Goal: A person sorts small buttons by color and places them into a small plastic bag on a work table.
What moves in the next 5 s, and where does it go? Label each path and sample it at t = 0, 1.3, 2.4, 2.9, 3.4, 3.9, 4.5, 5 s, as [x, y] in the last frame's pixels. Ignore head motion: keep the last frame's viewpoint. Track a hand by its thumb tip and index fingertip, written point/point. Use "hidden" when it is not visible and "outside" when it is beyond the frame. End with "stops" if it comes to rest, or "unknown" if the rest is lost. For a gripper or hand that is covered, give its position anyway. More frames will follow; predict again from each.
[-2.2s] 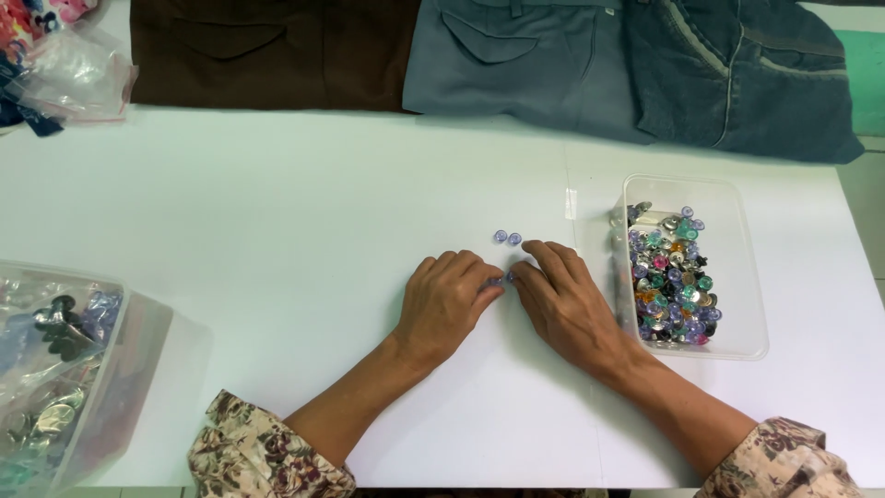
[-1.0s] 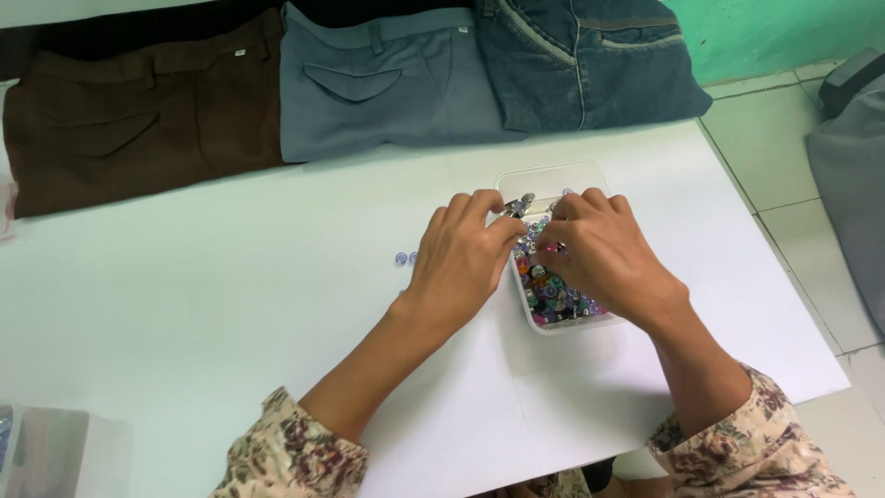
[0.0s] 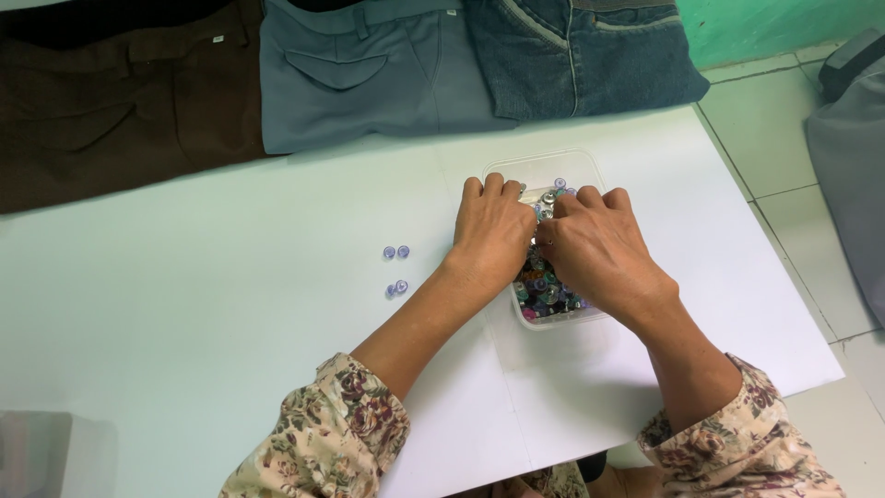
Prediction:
translucent purple button: hidden hidden hidden hidden hidden [453, 292] [400, 370] [396, 376]
translucent purple button: hidden hidden hidden hidden hidden [507, 260] [421, 365] [414, 369]
left hand: [514, 235]/[513, 230] [395, 341]/[385, 328] [393, 331]/[389, 317] [526, 299]/[526, 287] [522, 291]/[526, 276] [458, 301]/[443, 287] [395, 372]/[388, 365] [391, 385]/[387, 368]
right hand: [555, 252]/[551, 248] [411, 328]/[403, 320] [416, 348]/[400, 320] [577, 291]/[567, 286] [575, 294]/[570, 284] [506, 266]/[514, 250] [421, 367]/[423, 355] [416, 374]/[413, 358]

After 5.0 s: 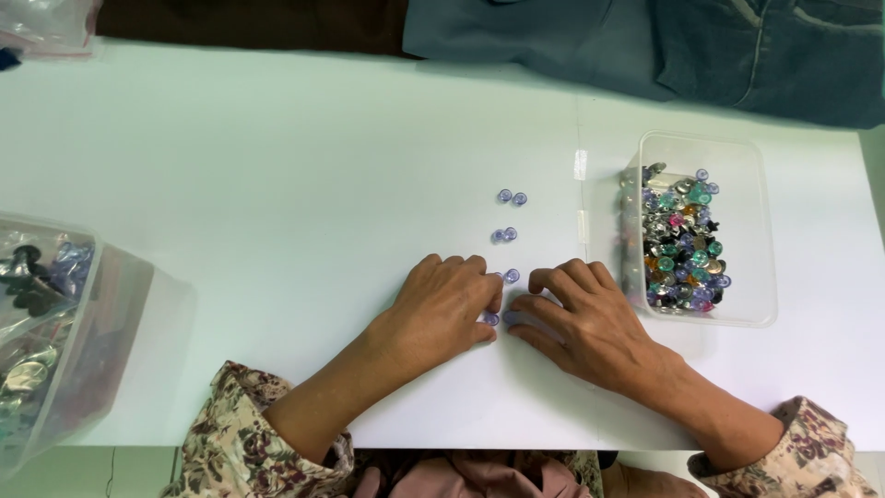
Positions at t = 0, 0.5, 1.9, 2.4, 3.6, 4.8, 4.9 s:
translucent purple button: hidden hidden [667, 193] [490, 349] hidden hidden hidden
translucent purple button: hidden hidden [714, 203] [521, 354] [508, 354] stops
left hand: [486, 327]/[484, 310] [513, 294]/[508, 282] [672, 205]/[681, 181] [489, 358]/[487, 343] [535, 333]/[531, 321] [643, 255]/[646, 247] [650, 254]/[652, 243]
right hand: [513, 324]/[515, 306] [569, 299]/[568, 281] [721, 206]/[735, 196] [524, 360]/[527, 343] [596, 307]/[610, 292] [692, 274]/[695, 267] [695, 266]/[701, 260]

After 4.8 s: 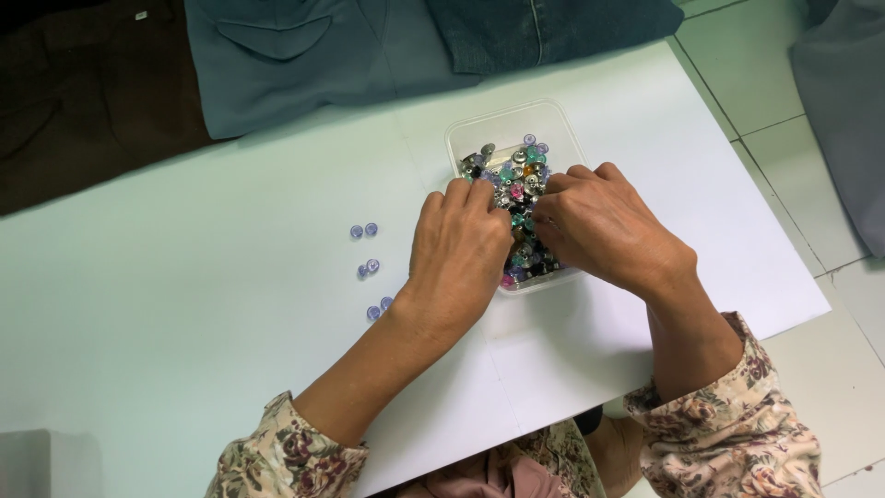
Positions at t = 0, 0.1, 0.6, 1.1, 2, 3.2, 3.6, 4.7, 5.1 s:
small clear zip bag with red line: hidden hidden hidden hidden hidden outside [179, 305] [336, 267] [339, 268]
translucent purple button: hidden hidden [370, 217] [354, 206] [355, 217] stops
translucent purple button: hidden hidden [427, 226] [374, 203] [373, 212] stops
left hand: [493, 241]/[489, 234] [491, 241]/[487, 230] [361, 226]/[359, 213] [350, 216]/[349, 201] outside outside [48, 226]/[36, 203] [359, 296]/[332, 219] [357, 295]/[329, 224]
right hand: [548, 239]/[550, 230] [543, 232]/[550, 223] [441, 225]/[435, 217] [385, 200]/[382, 199] [56, 271]/[41, 258] [26, 256]/[19, 255] [221, 304]/[185, 279] [351, 256]/[362, 266] [364, 251]/[369, 265]

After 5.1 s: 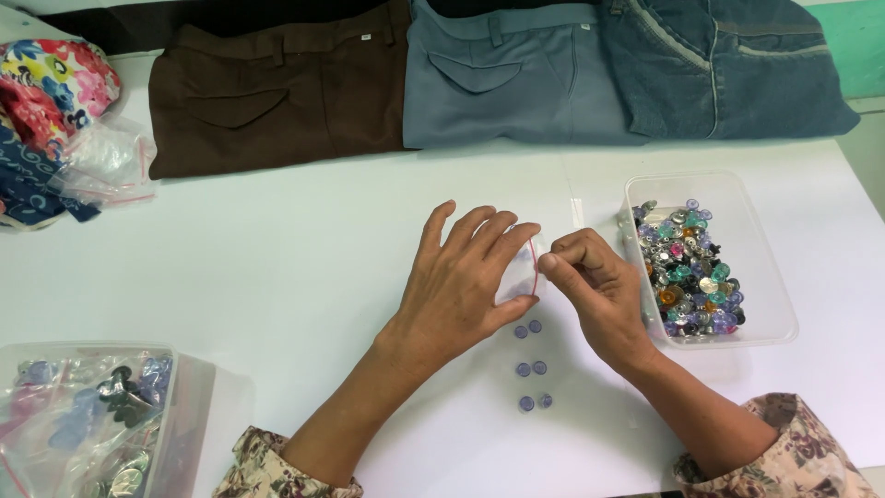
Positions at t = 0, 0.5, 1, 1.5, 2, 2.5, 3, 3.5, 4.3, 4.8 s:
small clear zip bag with red line: [520, 268] [526, 266] [531, 266] [531, 269] [531, 273] [503, 247] [487, 237] [487, 244] [495, 259] [493, 258]
translucent purple button: [527, 227] [527, 227] [527, 227] [527, 227] [527, 227] [527, 227] [527, 227] [523, 237] [519, 243] hidden
left hand: [530, 297]/[532, 226] [534, 289]/[540, 225] [534, 288]/[543, 226] [535, 285]/[539, 230] [536, 288]/[536, 243] [514, 270]/[507, 223] [501, 263]/[488, 210] [502, 271]/[489, 218] [508, 287]/[496, 235] [505, 284]/[493, 234]
right hand: [547, 258]/[544, 273] [524, 273]/[522, 270] [526, 273]/[532, 274] [540, 255]/[541, 264] [553, 255]/[519, 259] [572, 243]/[543, 248] [537, 230]/[519, 217] [528, 238]/[519, 230] [531, 260]/[519, 240] [539, 241]/[518, 226]

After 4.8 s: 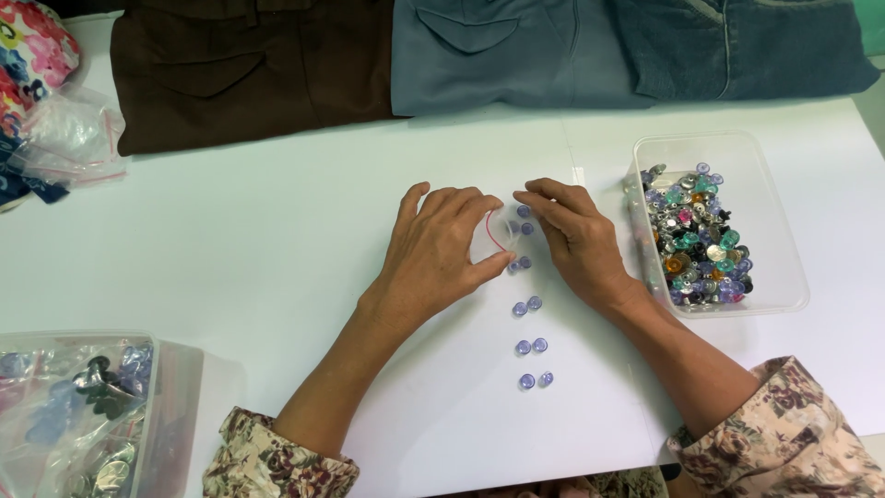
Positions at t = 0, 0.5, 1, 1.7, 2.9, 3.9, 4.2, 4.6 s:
right hand: [543, 212]/[521, 197] [531, 216]/[514, 210] [527, 233]/[507, 223] [524, 234]/[516, 205] [523, 234]/[512, 216] stops

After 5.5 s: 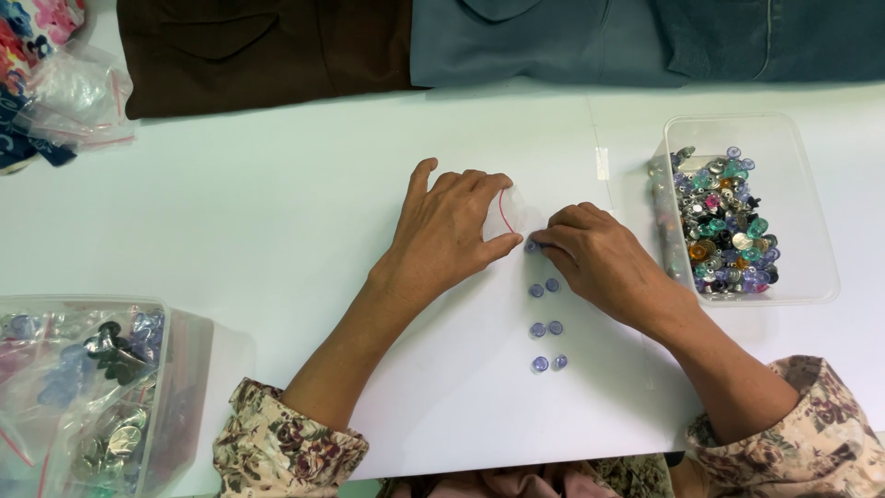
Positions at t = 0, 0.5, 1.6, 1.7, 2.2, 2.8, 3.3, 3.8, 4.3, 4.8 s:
small clear zip bag with red line: [507, 213] [509, 216] [510, 218] [510, 219] [510, 222] [510, 223] [509, 232] [510, 238] [509, 240] [502, 236]
translucent purple button: [552, 285] [552, 285] [552, 285] [552, 285] [552, 285] [552, 285] [547, 283] [544, 282] [542, 247] hidden
left hand: [514, 240]/[503, 185] [513, 243]/[504, 190] [512, 246]/[506, 192] [513, 247]/[507, 193] [514, 252]/[507, 195] [517, 254]/[510, 195] [515, 269]/[514, 205] [515, 277]/[515, 211] [513, 278]/[515, 216] [508, 272]/[509, 210]
right hand: [547, 249]/[538, 240] [546, 247]/[539, 238] [542, 249]/[539, 237] [542, 250]/[539, 238] [540, 246]/[539, 235] [550, 221]/[540, 204] [553, 292]/[546, 281] [551, 288]/[547, 282] [547, 256]/[540, 242] [538, 297]/[530, 292]

